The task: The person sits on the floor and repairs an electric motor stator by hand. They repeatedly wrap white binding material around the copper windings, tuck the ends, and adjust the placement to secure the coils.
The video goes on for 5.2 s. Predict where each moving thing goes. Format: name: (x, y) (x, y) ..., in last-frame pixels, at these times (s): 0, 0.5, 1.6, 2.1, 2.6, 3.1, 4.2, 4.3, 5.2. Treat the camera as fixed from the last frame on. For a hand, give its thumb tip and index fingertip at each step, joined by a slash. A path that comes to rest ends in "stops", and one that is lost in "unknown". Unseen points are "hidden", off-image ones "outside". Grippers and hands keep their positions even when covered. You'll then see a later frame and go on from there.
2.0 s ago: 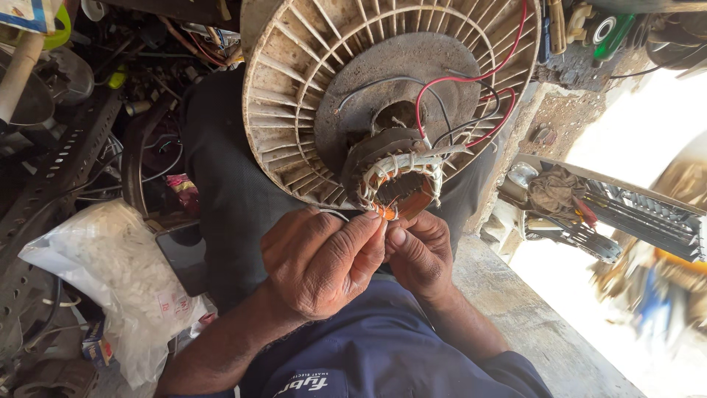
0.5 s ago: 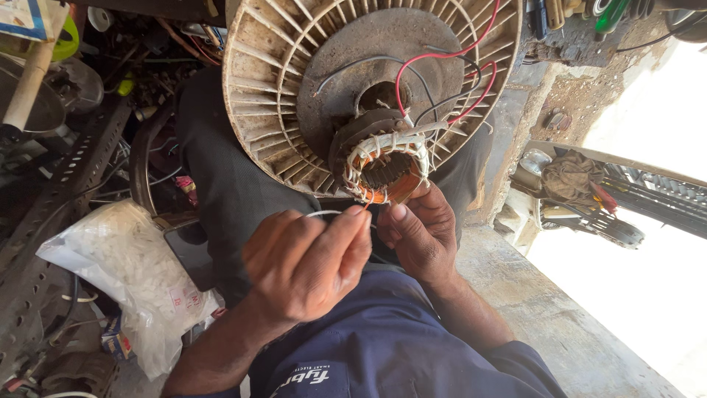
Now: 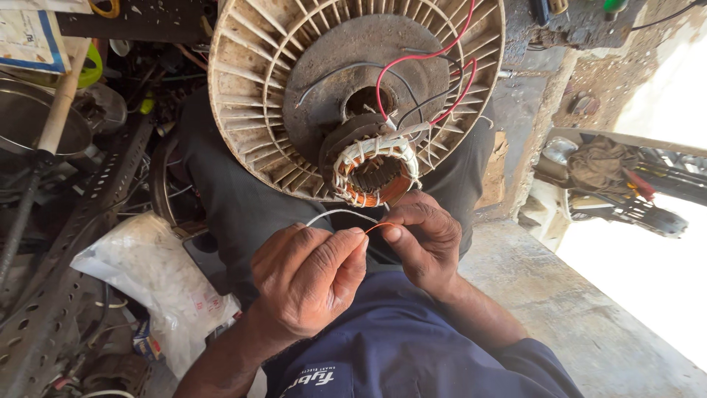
motor stator with copper windings: (372, 166) (372, 166) (377, 175) (377, 171) (375, 169) (378, 165) (389, 159) (388, 160) (389, 186)
white binding string: (337, 212) (341, 216) hidden hidden hidden hidden (359, 189) (362, 189) (377, 194)
left hand: (365, 235)/(354, 229) (366, 231)/(358, 225) (371, 190)/(357, 186) (374, 187)/(361, 177) (373, 189)/(362, 182) (377, 191)/(355, 199) (388, 167)/(375, 173) (383, 185)/(378, 175) (386, 234)/(354, 250)
right hand: (384, 234)/(385, 223) (382, 240)/(387, 223) (399, 215)/(406, 186) (395, 211)/(403, 178) (394, 209)/(400, 181) (394, 208)/(399, 176) (381, 186)/(381, 171) (380, 184)/(382, 170) (403, 182)/(403, 184)

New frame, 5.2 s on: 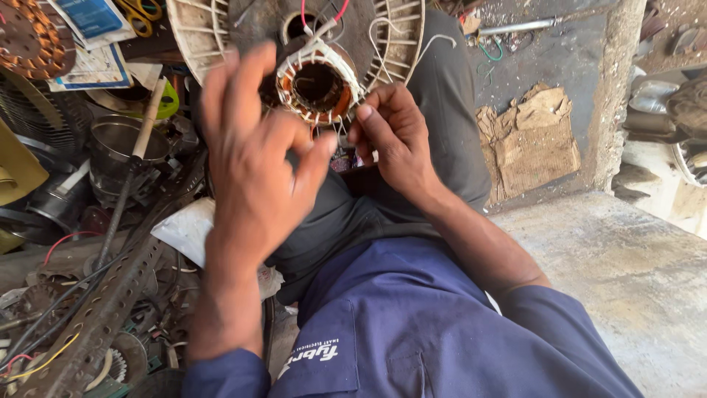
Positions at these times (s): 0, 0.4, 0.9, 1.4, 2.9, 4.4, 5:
motor stator with copper windings: (317, 82) (317, 82) (317, 82) (317, 82) (328, 91) (313, 86) (310, 90)
white binding string: (345, 124) (301, 145) (345, 139) (332, 109) (329, 96) (359, 106) hidden
left hand: (331, 140)/(298, 154) (300, 205)/(301, 202) (347, 157)/(359, 136) (338, 141)/(331, 124) (340, 134)/(344, 120) (346, 118)/(330, 110) (349, 119)/(336, 114)
right hand: (366, 108)/(369, 111) (450, 110)/(454, 102) (404, 150)/(429, 112) (358, 132)/(368, 126) (379, 108)/(381, 75) (371, 93)/(380, 94) (358, 111)/(334, 101)

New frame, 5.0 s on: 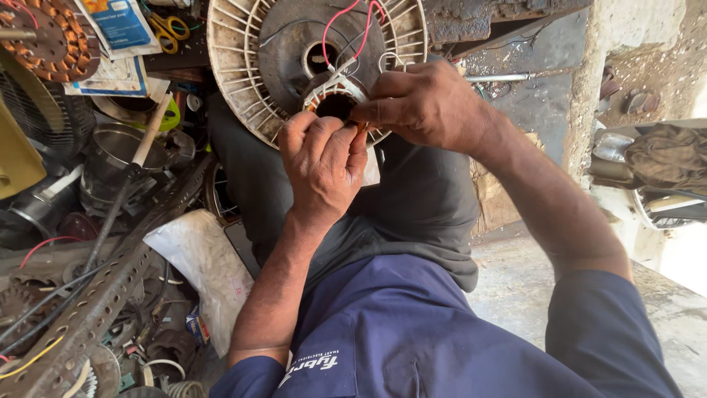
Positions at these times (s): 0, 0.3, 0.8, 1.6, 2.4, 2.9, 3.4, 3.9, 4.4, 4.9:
motor stator with copper windings: (335, 102) (344, 109) (338, 87) (339, 80) (340, 91) stops
white binding string: hidden hidden hidden hidden (359, 151) (379, 207) (371, 172) (355, 144) (302, 179) (329, 147)
left hand: (366, 131)/(355, 125) (365, 154)/(347, 130) (328, 120)/(324, 112) (337, 113)/(334, 111) (378, 203)/(355, 149) (380, 235)/(388, 242) (263, 198)/(263, 184) (311, 177)/(325, 174) (261, 148)/(256, 139) (318, 165)/(326, 147)
right hand: (374, 125)/(355, 113) (379, 131)/(362, 118) (353, 122)/(348, 106) (354, 121)/(348, 97) (378, 133)/(366, 130) (368, 137)/(358, 138) (369, 139)/(365, 134) (368, 143)/(361, 140) (366, 149)/(363, 137) (347, 162)/(348, 169)

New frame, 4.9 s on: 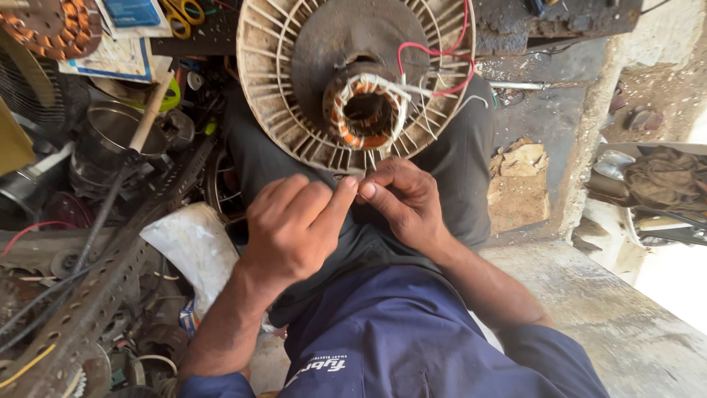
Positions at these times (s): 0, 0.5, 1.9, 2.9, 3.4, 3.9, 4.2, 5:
motor stator with copper windings: (366, 108) (366, 108) (366, 110) (370, 127) (366, 130) (361, 120) stops
white binding string: (348, 174) (369, 171) (369, 174) hidden hidden hidden hidden (320, 193)
left hand: (338, 196)/(349, 180) (333, 135)/(330, 119) (348, 138)/(332, 147) (334, 145)/(327, 123) (359, 182)/(351, 163) (363, 167)/(356, 155) (361, 168)/(356, 157) (337, 149)/(324, 132)
right hand: (364, 188)/(363, 194) (357, 199)/(359, 196) (357, 206)/(359, 196) (395, 177)/(375, 178) (388, 179)/(371, 182) (381, 163)/(367, 169) (376, 161)/(364, 171) (382, 172)/(367, 182)

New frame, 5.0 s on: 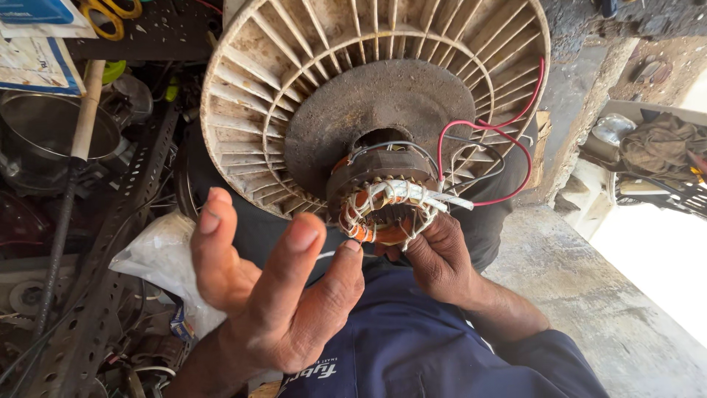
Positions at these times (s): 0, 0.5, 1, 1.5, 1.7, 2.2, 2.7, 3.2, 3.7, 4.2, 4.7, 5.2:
white binding string: (327, 254) (354, 246) (381, 238) (384, 236) (359, 248) (346, 260) (351, 278) (350, 255) (383, 247) (314, 239) (312, 239) (365, 240)
left hand: (360, 255)/(345, 241) (363, 257)/(362, 243) (382, 261)/(367, 247) (380, 252)/(365, 232) (369, 283)/(328, 269) (351, 285)/(374, 268) (323, 283)/(318, 276) (357, 315)/(377, 288) (355, 282)/(348, 283) (366, 265)/(371, 242) (367, 263)/(369, 242) (377, 245)/(367, 227)
right hand: (402, 236)/(381, 235) (403, 235)/(382, 234) (388, 267)/(370, 259) (389, 266)/(372, 254) (392, 263)/(373, 253) (425, 268)/(396, 267) (394, 313)/(375, 278) (369, 289)/(375, 279) (372, 261)/(367, 259) (364, 267)/(353, 266) stops

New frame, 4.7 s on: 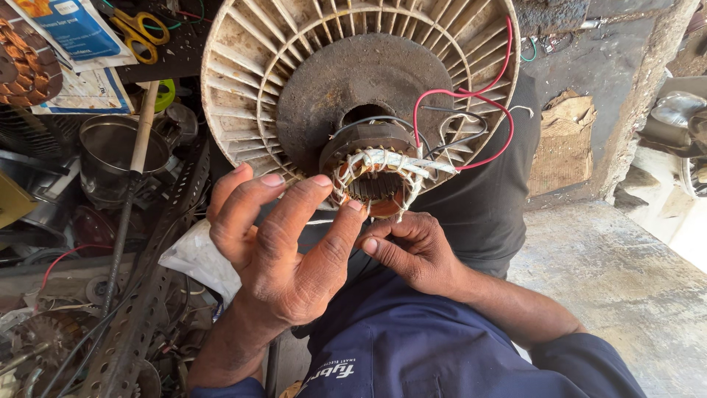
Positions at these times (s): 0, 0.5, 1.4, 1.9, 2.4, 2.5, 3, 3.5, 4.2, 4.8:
motor stator with copper windings: (372, 171) (376, 171) (380, 176) (373, 159) (373, 159) (373, 159) (373, 159) (373, 159) (369, 158) (368, 142)
white binding string: (320, 222) (370, 222) (373, 230) (375, 234) (358, 216) (366, 221) (378, 230) (374, 221) (348, 205) (378, 197)
left hand: (355, 226)/(355, 206) (365, 211)/(356, 195) (377, 199)/(354, 204) (359, 232)/(371, 212) (375, 261)/(381, 251) (373, 261)/(382, 255) (373, 264)/(380, 266) (371, 264)/(378, 264) (368, 260)/(368, 254) (383, 203)/(375, 197)
right hand: (371, 248)/(361, 248) (371, 248)/(362, 249) (370, 253)/(361, 252) (371, 278)/(362, 272) (417, 280)/(421, 270) (424, 239)/(438, 228) (422, 221)/(425, 212) (447, 231)/(453, 225) (392, 207)/(403, 200) (421, 206)/(441, 199)

